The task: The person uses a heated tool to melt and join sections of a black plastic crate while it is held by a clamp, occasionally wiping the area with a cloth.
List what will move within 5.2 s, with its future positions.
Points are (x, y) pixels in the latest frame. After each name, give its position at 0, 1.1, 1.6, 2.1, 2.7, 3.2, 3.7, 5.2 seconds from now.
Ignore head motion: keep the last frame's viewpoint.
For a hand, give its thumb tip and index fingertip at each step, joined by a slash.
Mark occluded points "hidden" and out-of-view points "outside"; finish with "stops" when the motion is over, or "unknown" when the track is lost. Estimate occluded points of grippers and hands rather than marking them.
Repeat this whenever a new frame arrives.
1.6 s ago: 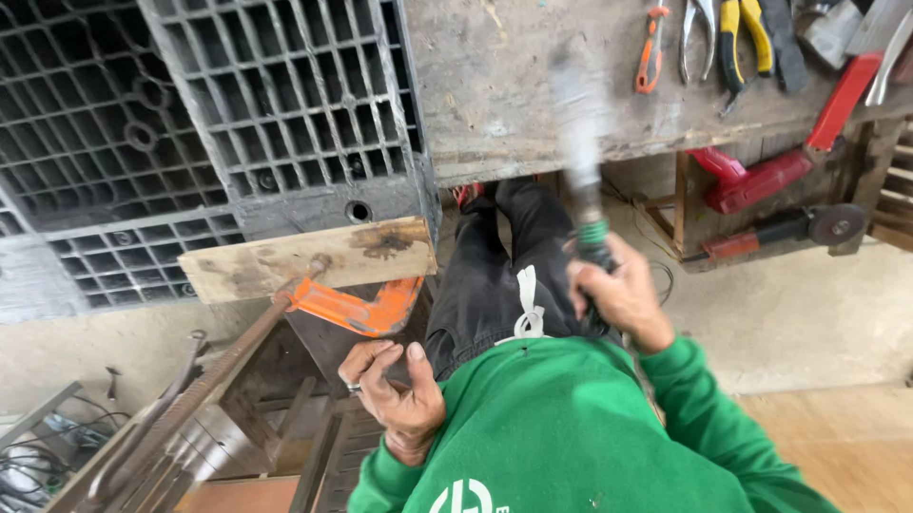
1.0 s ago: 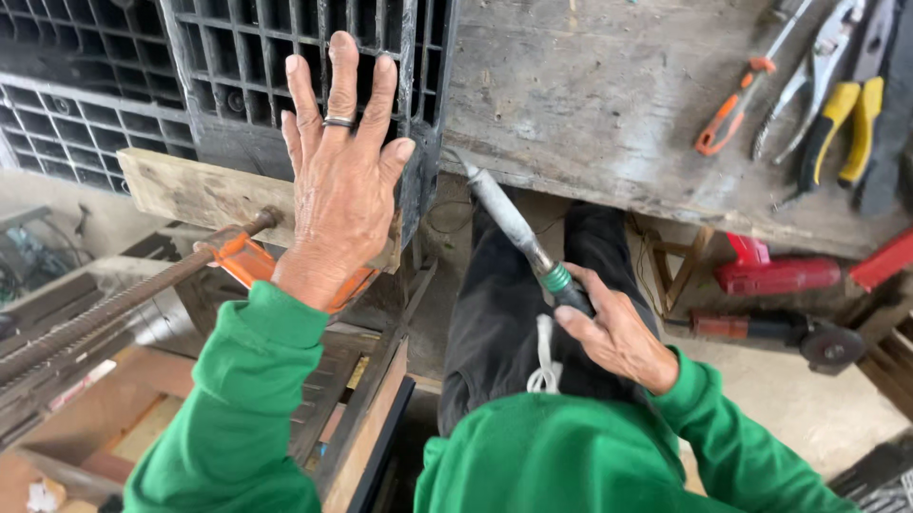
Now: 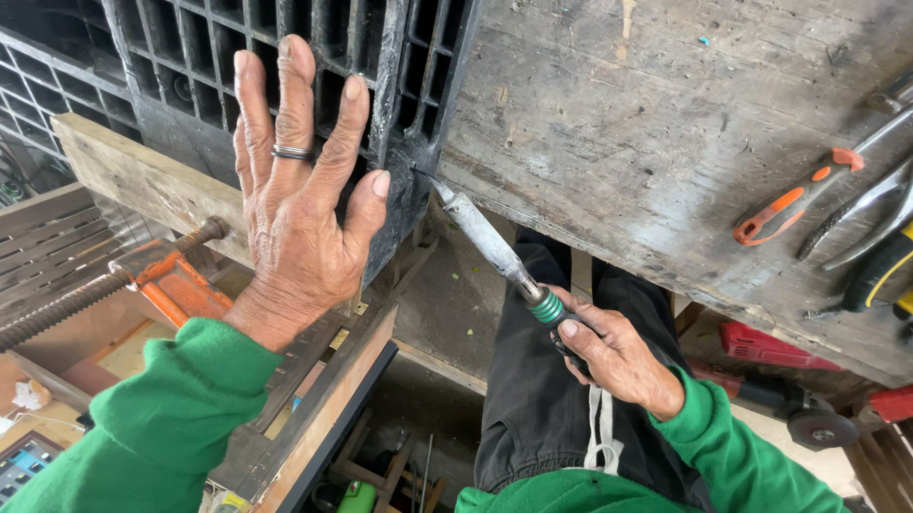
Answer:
soldering iron with green and black handle: (514, 266) (508, 271) (512, 266) (504, 263) (504, 266) (506, 265) (496, 271) (482, 287)
left hand: (382, 171)/(365, 89) (378, 189)/(377, 118) (404, 161)/(362, 73) (396, 163)/(356, 75) (394, 170)/(362, 80) (399, 171)/(362, 79) (400, 165)/(360, 74) (414, 147)/(373, 41)
right hand: (566, 325)/(541, 292) (548, 332)/(535, 286) (541, 328)/(538, 285) (535, 328)/(532, 282) (532, 326)/(527, 283) (534, 326)/(528, 282) (520, 332)/(516, 288) (513, 347)/(499, 310)

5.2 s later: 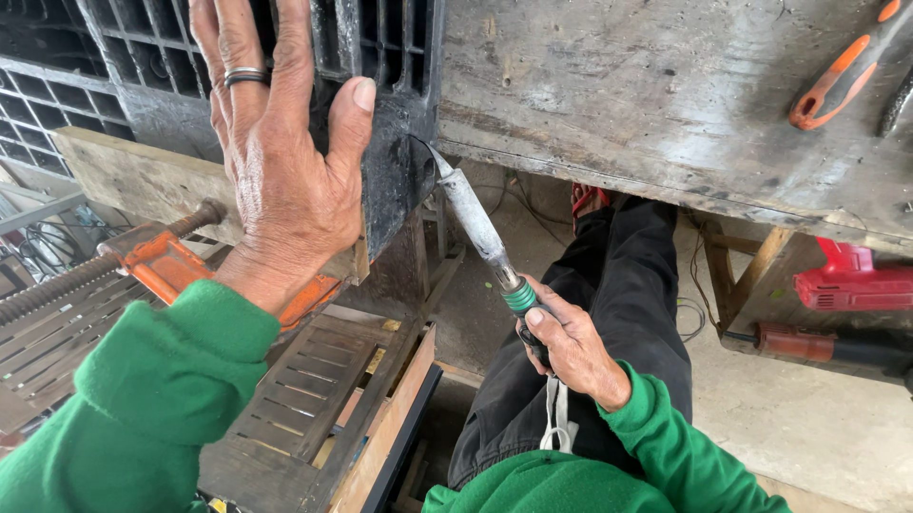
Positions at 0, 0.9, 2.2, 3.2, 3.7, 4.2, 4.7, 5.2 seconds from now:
soldering iron with green and black handle: (494, 255) (491, 258) (486, 254) (483, 253) (485, 251) (484, 251) (488, 251) (522, 245)
left hand: (366, 98)/outside (369, 102)/outside (376, 99)/outside (377, 102)/outside (379, 103)/outside (379, 104)/(304, 3) (376, 102)/outside (377, 102)/outside
right hand: (533, 313)/(516, 278) (533, 316)/(508, 280) (525, 314)/(507, 278) (521, 314)/(504, 273) (521, 312)/(504, 273) (521, 310)/(503, 271) (524, 309)/(508, 270) (565, 309)/(547, 266)

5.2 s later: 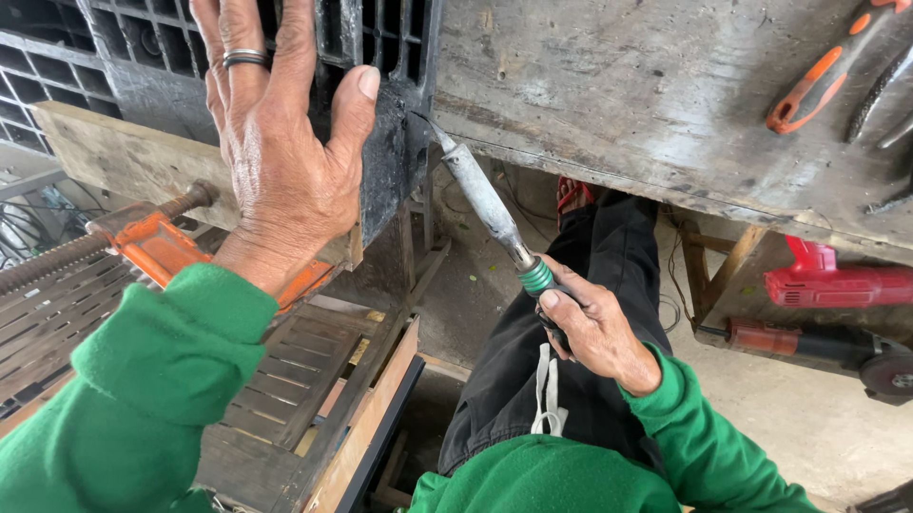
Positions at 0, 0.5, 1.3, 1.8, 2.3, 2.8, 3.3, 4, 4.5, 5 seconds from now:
soldering iron with green and black handle: (508, 235) (509, 232) (494, 236) (459, 239) (458, 237) (461, 230) (465, 244) (432, 250) stops
left hand: (369, 87)/outside (368, 92)/outside (346, 119)/(270, 33) (312, 124)/(260, 75) (303, 126)/(219, 72) (306, 124)/(230, 72) (271, 106)/(208, 65) (301, 113)/(257, 59) (304, 115)/(260, 60) (308, 117)/(264, 60)
right hand: (548, 297)/(531, 256) (555, 286)/(534, 253) (530, 294)/(520, 258) (493, 304)/(492, 263) (492, 300)/(488, 262) (497, 295)/(493, 259) (495, 304)/(491, 268) (462, 314)/(445, 279) (464, 314)/(447, 279) (466, 313)/(452, 275)

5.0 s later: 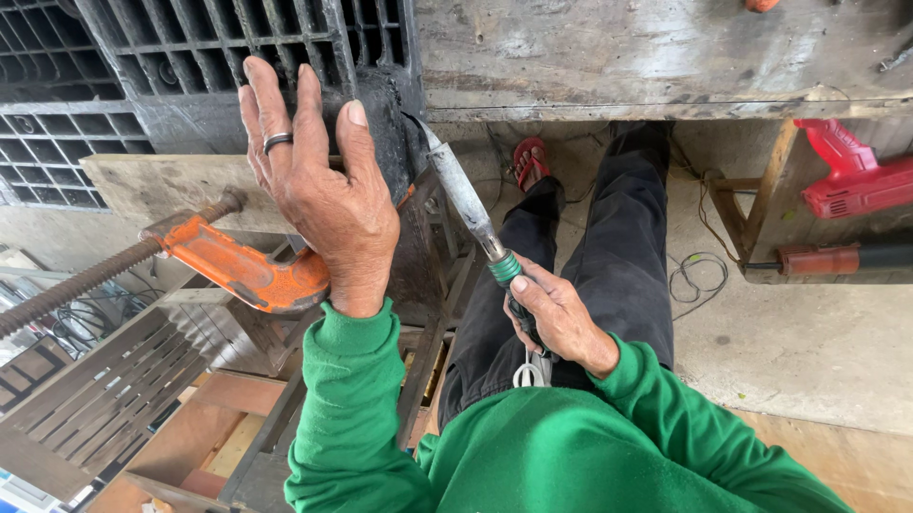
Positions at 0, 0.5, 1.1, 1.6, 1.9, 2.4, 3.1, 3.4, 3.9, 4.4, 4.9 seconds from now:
soldering iron with green and black handle: (481, 227) (476, 227) (472, 226) (473, 225) (475, 225) (474, 223) (477, 226) (494, 236) (487, 242) (488, 238) (500, 235)
left hand: (355, 110)/(309, 70) (362, 114)/(312, 73) (371, 115)/(314, 68) (373, 116)/(315, 70) (374, 116)/(317, 67) (374, 120)/(317, 71) (411, 114)/(359, 56) (426, 116)/(358, 57) (440, 115)/(374, 63) (447, 112)/(376, 56) (408, 123)/(355, 68)
right hand: (519, 279)/(497, 249) (512, 280)/(496, 249) (506, 278)/(489, 246) (507, 278)/(491, 245) (507, 275)/(493, 243) (505, 271)/(490, 239) (506, 280)/(487, 243) (526, 294)/(505, 262) (522, 296)/(499, 267) (523, 291)/(500, 261) (535, 289)/(515, 253)

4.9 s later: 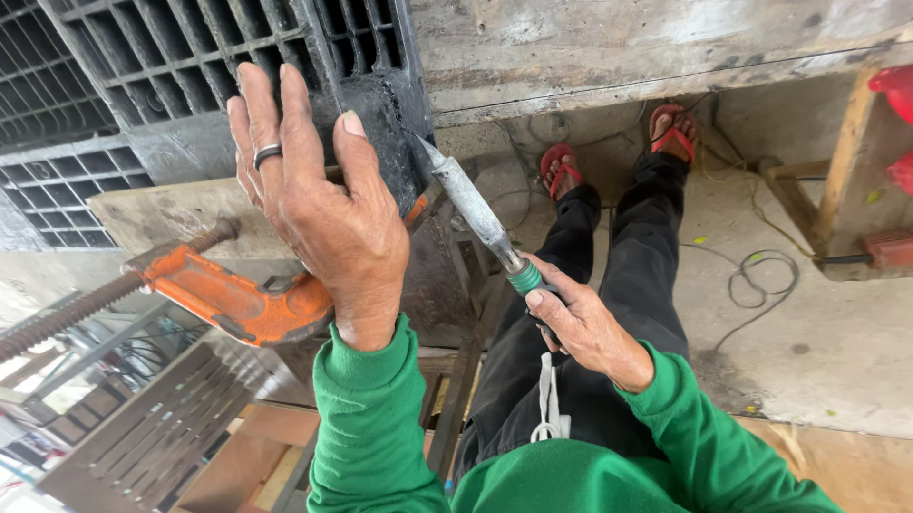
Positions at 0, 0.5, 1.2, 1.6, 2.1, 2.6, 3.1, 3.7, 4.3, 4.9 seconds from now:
soldering iron with green and black handle: (495, 238) (495, 238) (472, 235) (477, 233) (479, 230) (481, 229) (482, 232) (484, 235) (484, 230) (485, 225)
left hand: (350, 123)/(289, 71) (331, 119)/(268, 93) (318, 115)/(262, 95) (318, 119)/(256, 100) (323, 118)/(262, 99) (326, 116)/(265, 97) (329, 115)/(267, 94) (339, 113)/(267, 87) (342, 108)/(276, 80) (331, 91)/(289, 64)
right hand: (531, 295)/(515, 257) (530, 294)/(522, 264) (501, 290)/(509, 287) (507, 285)/(519, 289) (510, 282)/(523, 292) (510, 281)/(525, 292) (512, 284)/(526, 296) (511, 285)/(520, 291) (511, 281)/(513, 284) (520, 280)/(508, 265)

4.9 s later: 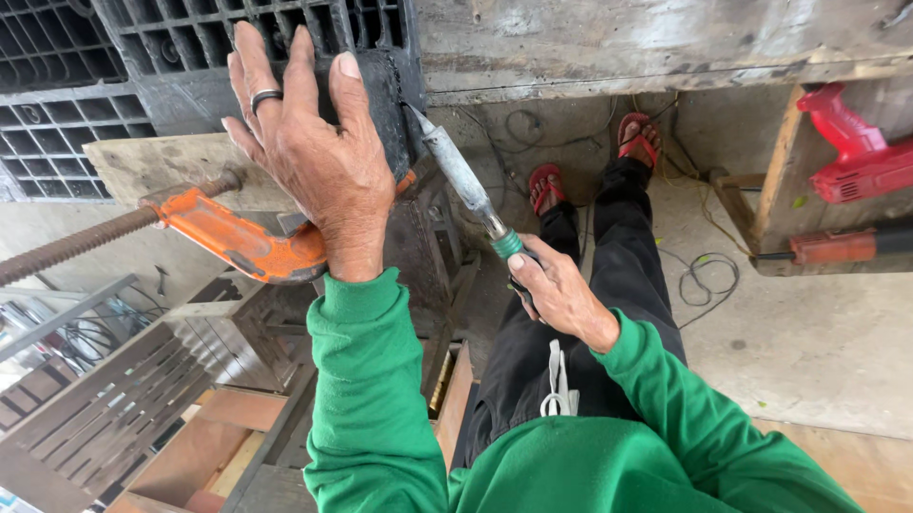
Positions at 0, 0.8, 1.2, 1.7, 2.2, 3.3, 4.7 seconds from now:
left hand: (350, 62)/(305, 33) (368, 54)/(301, 21) (368, 57)/(301, 22) (370, 67)/(309, 33) (348, 75)/(304, 43) (329, 84)/(294, 60) (344, 77)/(301, 51)
right hand: (514, 258)/(499, 246) (516, 267)/(497, 263) (517, 265)/(502, 268) (507, 271)/(498, 263) (502, 273)/(492, 278) (502, 269)/(501, 271) (504, 265)/(504, 267)

